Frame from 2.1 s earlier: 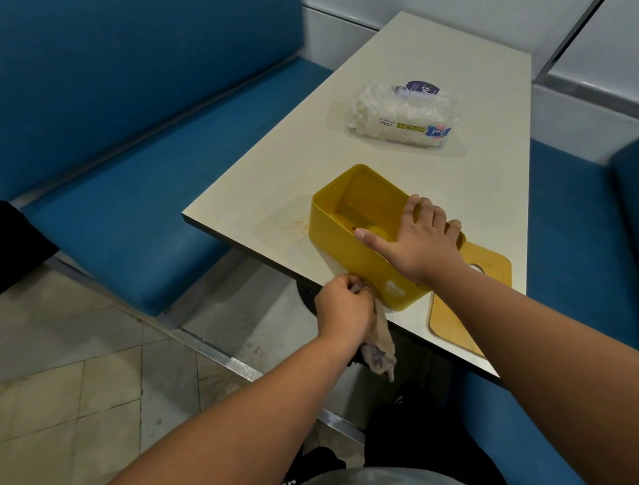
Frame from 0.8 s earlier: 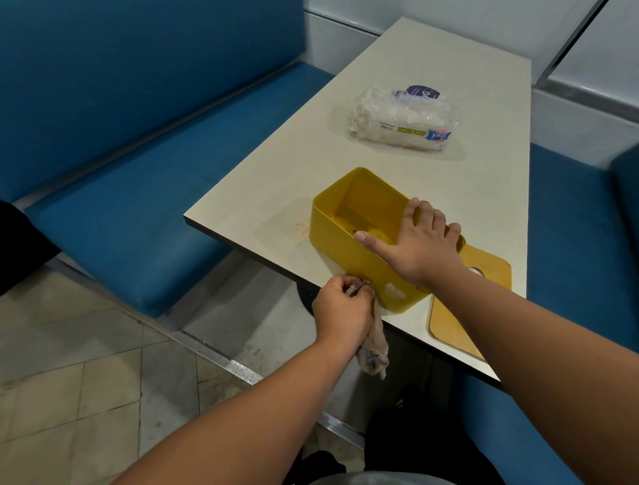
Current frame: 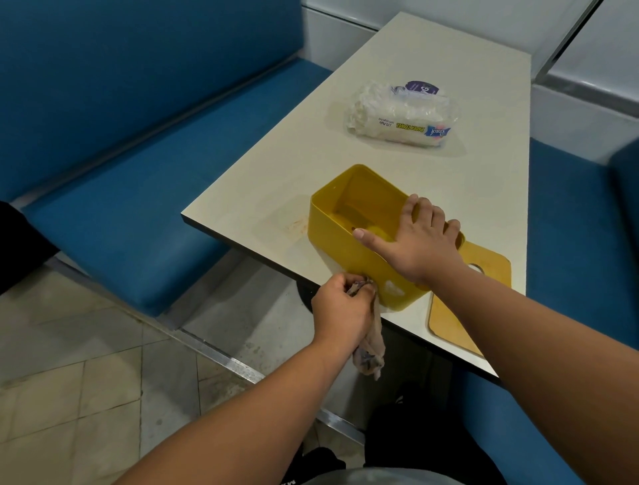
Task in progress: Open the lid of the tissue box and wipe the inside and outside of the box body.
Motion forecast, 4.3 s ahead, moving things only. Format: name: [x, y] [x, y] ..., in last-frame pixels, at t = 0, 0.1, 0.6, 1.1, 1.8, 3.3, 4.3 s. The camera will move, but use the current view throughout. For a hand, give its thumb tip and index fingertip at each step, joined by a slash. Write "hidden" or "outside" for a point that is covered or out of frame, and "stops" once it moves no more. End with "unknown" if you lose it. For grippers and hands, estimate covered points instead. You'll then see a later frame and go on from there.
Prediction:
beige and black cleaning cloth: [371, 336] [374, 334] [389, 346] [398, 354] [391, 337] [397, 300] [345, 265]
left hand: [374, 276]/[371, 277] [373, 274]/[372, 275] [385, 287]/[384, 288] [397, 292]/[397, 294] [384, 276]/[386, 276] [388, 276]/[351, 247] [329, 240]/[321, 224]

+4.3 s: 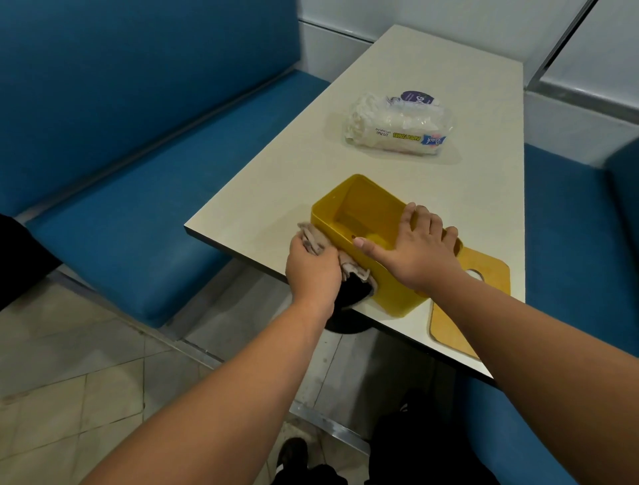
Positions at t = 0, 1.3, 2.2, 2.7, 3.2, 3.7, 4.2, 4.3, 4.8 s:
yellow plastic tissue box: [377, 243] [375, 246] [378, 229] [369, 235] [378, 225] stops
beige and black cleaning cloth: [346, 273] [300, 221] [345, 298] [332, 303] [323, 309] [328, 287] [331, 275] stops
left hand: [330, 249]/[322, 233] [328, 187]/[317, 182] [354, 245]/[343, 261] [326, 242]/[327, 266] [297, 258]/[309, 273] [308, 240]/[318, 244] [313, 226]/[321, 233] [311, 228]/[317, 230] [308, 225]/[315, 223]
right hand: [361, 241]/[410, 203] [412, 210]/[432, 193] [395, 171]/[375, 175] [366, 156]/[364, 152] [332, 232]/[347, 252] [329, 226]/[345, 245] [328, 227]/[359, 262] [329, 227]/[357, 261] [328, 227]/[359, 255]

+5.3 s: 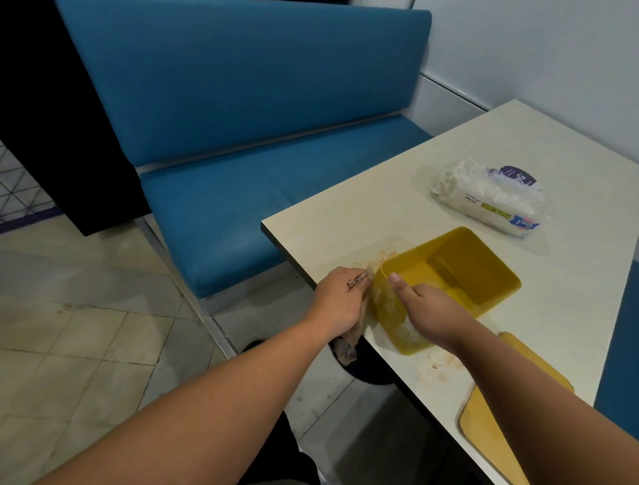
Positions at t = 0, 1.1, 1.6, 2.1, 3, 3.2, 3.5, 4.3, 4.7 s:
beige and black cleaning cloth: [355, 326] [374, 335] [361, 335] [362, 370] [390, 338] [385, 329] [385, 333] [376, 331] [390, 352]
left hand: [366, 270]/[368, 289] [371, 279]/[372, 306] [364, 283]/[368, 294] [375, 303]/[375, 318] [386, 281]/[393, 290] [379, 273]/[380, 273] [382, 278]/[383, 279] [373, 308]/[363, 296] [382, 316]/[370, 305]
right hand: [391, 273]/[412, 311] [391, 272]/[418, 309] [392, 272]/[417, 312] [390, 271]/[418, 308] [390, 282]/[380, 300] [393, 279]/[382, 300] [392, 279]/[381, 301] [393, 280]/[390, 292] [392, 279]/[387, 283]

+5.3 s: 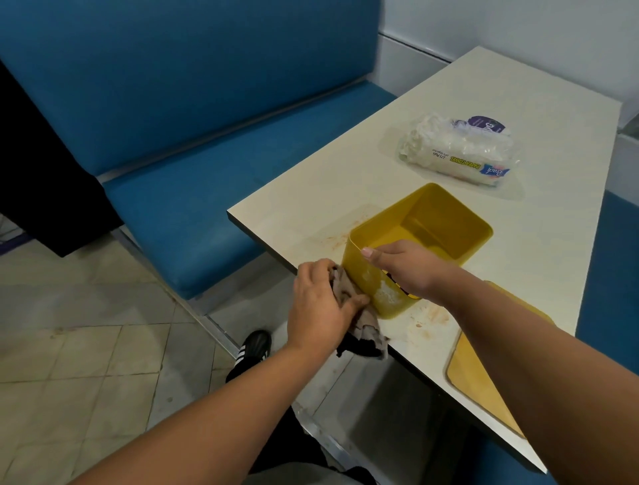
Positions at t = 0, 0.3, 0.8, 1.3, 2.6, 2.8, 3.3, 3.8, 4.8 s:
beige and black cleaning cloth: [359, 315] [359, 329] [366, 335] [349, 323] [378, 317] [382, 319] [392, 323] [402, 326] [364, 319]
left hand: [367, 290]/[336, 264] [336, 349]/[364, 306] [360, 312]/[367, 310] [350, 285]/[356, 294] [373, 285]/[376, 279] [380, 282]/[380, 277] [386, 288]/[387, 285] [395, 291]/[394, 285] [354, 278]/[358, 289]
right hand: [365, 247]/[366, 263] [362, 248]/[363, 261] [361, 248]/[379, 272] [362, 247]/[382, 274] [363, 246]/[359, 262] [360, 248]/[356, 265] [362, 246]/[360, 256] [361, 246]/[361, 253] [363, 246]/[364, 250]

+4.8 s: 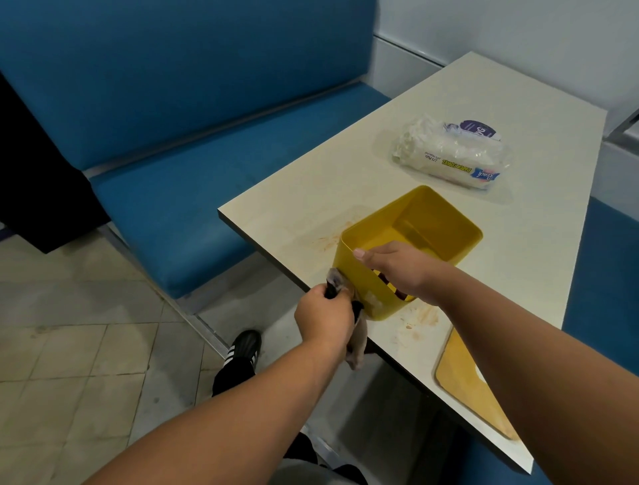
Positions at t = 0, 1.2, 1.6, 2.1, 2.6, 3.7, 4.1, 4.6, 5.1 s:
beige and black cleaning cloth: [354, 320] [378, 333] [382, 336] [343, 306] [392, 339] [359, 286] [343, 288] [359, 298] [316, 221]
left hand: [345, 279]/[349, 290] [368, 296]/[370, 301] [372, 301]/[374, 304] [332, 268]/[330, 273] [375, 305]/[370, 302] [337, 253]/[338, 253] [324, 244]/[327, 245] [358, 248]/[337, 246] [358, 192]/[352, 194]
right hand: [355, 247]/[355, 251] [355, 247]/[356, 259] [355, 247]/[356, 258] [354, 245]/[356, 258] [353, 247]/[367, 261] [352, 247]/[356, 267] [353, 247]/[351, 263] [439, 217]/[451, 190] [482, 251]/[470, 257]

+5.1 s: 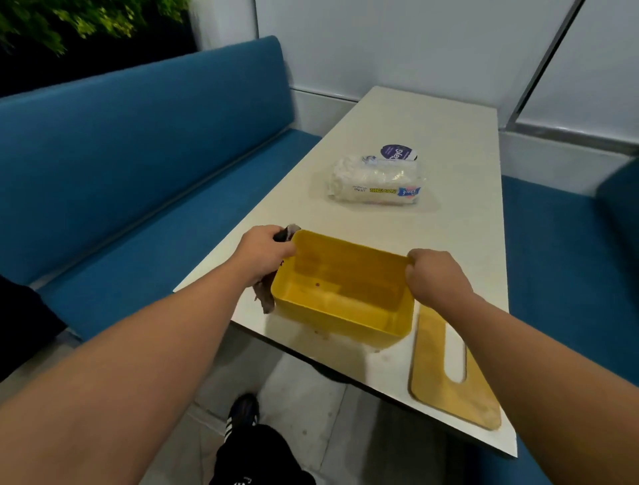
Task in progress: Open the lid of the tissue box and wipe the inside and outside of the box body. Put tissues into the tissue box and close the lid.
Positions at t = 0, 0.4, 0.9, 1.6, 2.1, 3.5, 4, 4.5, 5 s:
yellow plastic tissue box: [342, 287] [347, 296] [364, 303] [364, 303] [364, 303] hidden hidden hidden hidden
beige and black cleaning cloth: [268, 278] [273, 276] [358, 180] [450, 237] [439, 260] [407, 250] stops
left hand: [296, 243]/[292, 246] [313, 246]/[303, 247] [360, 141]/[370, 143] [424, 230]/[433, 220] [408, 235]/[416, 230] [359, 168]/[348, 182] [340, 165]/[331, 176] [366, 156]/[342, 167] [367, 164]/[340, 162]
right hand: [417, 265]/[409, 273] [422, 277]/[415, 283] [382, 167]/[376, 175] [468, 235]/[469, 231] [469, 258]/[473, 254] [429, 184]/[424, 191] [427, 185]/[425, 190] [424, 182]/[418, 187] [424, 183]/[418, 187]

